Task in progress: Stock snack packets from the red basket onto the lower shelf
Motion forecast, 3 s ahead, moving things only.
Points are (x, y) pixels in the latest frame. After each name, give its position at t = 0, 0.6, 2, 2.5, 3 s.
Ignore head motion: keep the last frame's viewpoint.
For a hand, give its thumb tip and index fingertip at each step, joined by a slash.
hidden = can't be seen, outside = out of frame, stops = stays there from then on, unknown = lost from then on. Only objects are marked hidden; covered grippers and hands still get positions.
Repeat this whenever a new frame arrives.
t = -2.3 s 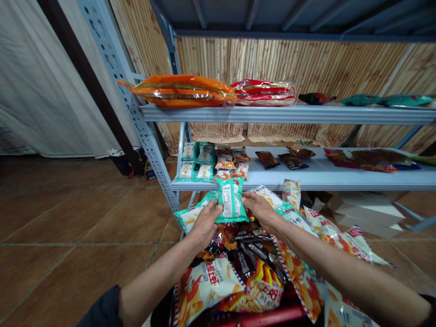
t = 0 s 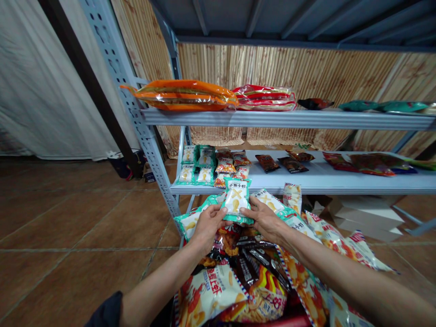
single teal snack packet: (236, 200) (232, 198) (200, 175) (203, 166) (209, 148)
left hand: (228, 208)/(226, 209) (226, 206)/(221, 209) (198, 179)/(196, 179) (200, 168)/(199, 170) (199, 156)/(199, 155)

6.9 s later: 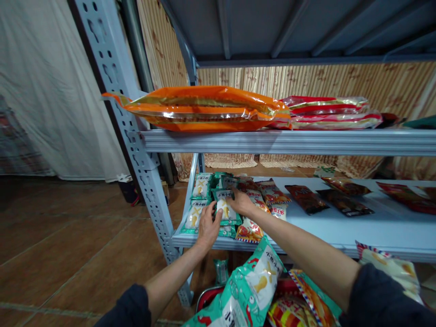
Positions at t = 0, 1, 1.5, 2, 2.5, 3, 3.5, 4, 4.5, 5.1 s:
single teal snack packet: (226, 207) (221, 199) (222, 201) (222, 202) (223, 203) (224, 207) (223, 205) (228, 204) stops
left hand: (220, 210)/(217, 202) (220, 203)/(217, 189) (222, 203)/(213, 189) (227, 210)/(215, 195) (228, 210)/(218, 195) (227, 216)/(218, 200) (226, 218)/(217, 201) (217, 218)/(221, 207) (237, 275)/(249, 267) outside
right hand: (228, 198)/(229, 191) (221, 192)/(227, 184) (222, 194)/(226, 184) (223, 196)/(228, 186) (217, 191)/(218, 185) (218, 191)/(220, 184) (219, 191)/(220, 183) (230, 191)/(228, 185) (282, 249)/(265, 235) outside/(404, 305)

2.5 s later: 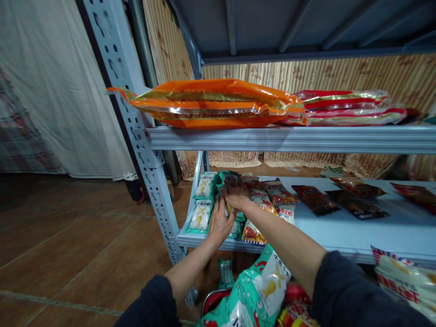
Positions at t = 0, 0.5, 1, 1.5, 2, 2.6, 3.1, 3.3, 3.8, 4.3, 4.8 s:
teal twin-pack snack strip: outside outside outside outside outside outside outside outside (335, 284) (305, 316) (310, 308)
left hand: (234, 210)/(224, 194) (234, 216)/(223, 199) (233, 218)/(223, 200) (224, 218)/(227, 206) (246, 279)/(259, 270) outside unknown
right hand: (223, 189)/(224, 184) (224, 190)/(226, 183) (225, 190)/(226, 182) (237, 190)/(235, 184) (295, 253)/(276, 237) outside outside outside outside outside (410, 299)/(376, 290)

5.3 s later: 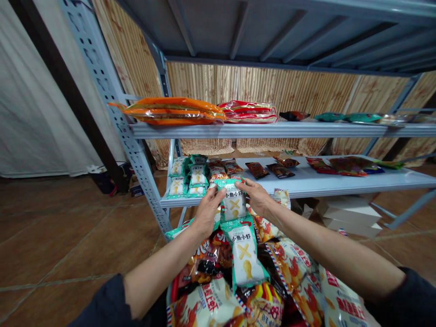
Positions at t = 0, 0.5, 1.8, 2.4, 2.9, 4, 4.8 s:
teal twin-pack snack strip: (238, 224) (236, 225) (240, 225) (240, 218) (240, 215) (227, 194) (229, 192)
left hand: (227, 193)/(226, 188) (224, 183)/(223, 184) (221, 178)/(221, 182) (231, 201)/(233, 193) (234, 205)/(235, 198) (221, 188)/(222, 186) (226, 194)/(224, 186)
right hand: (236, 184)/(235, 183) (237, 180)/(234, 181) (241, 170)/(238, 176) (248, 169)/(243, 173) unknown

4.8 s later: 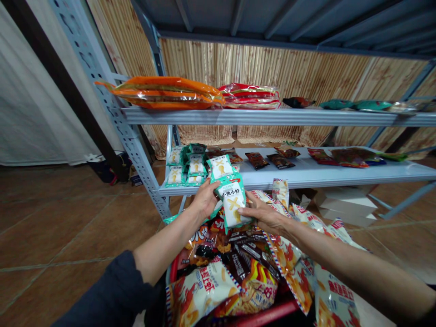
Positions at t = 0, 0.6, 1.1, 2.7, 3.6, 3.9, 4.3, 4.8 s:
teal twin-pack snack strip: (227, 181) (226, 179) (225, 179) (225, 181) (235, 188) (233, 188) (233, 187) (225, 191)
left hand: (223, 182)/(221, 175) (222, 180)/(218, 171) (221, 180)/(218, 172) (220, 182)/(217, 173) (235, 191)/(227, 180) (234, 188)/(222, 178) (233, 183)/(233, 177) (224, 194)/(223, 183)
right hand: (240, 212)/(236, 192) (242, 219)/(239, 195) (245, 211)/(238, 199) (245, 212)/(241, 195) (242, 192)/(237, 182) (236, 193)/(233, 175) (233, 196)/(237, 170) (241, 184)/(240, 171)

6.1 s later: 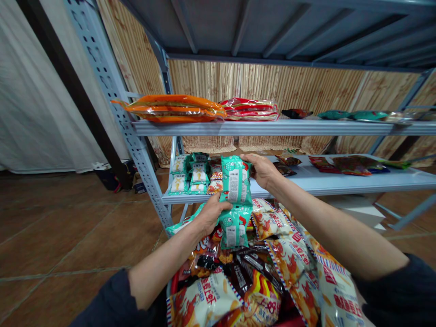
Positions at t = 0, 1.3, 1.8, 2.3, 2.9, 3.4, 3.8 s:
teal twin-pack snack strip: (236, 204) (236, 205) (237, 206) (236, 203) (231, 198) (229, 191) (228, 191)
left hand: (233, 208)/(235, 192) (230, 199)/(234, 192) (232, 200)/(235, 194) (231, 198)/(233, 192) (225, 193)/(226, 186) (224, 187)/(225, 183) (222, 186)/(222, 183)
right hand: (241, 157)/(244, 161) (242, 159)/(242, 166) (245, 161)/(244, 169) (243, 178)/(240, 186) (242, 198)/(240, 198) (243, 216)/(236, 208) (244, 223)/(238, 207)

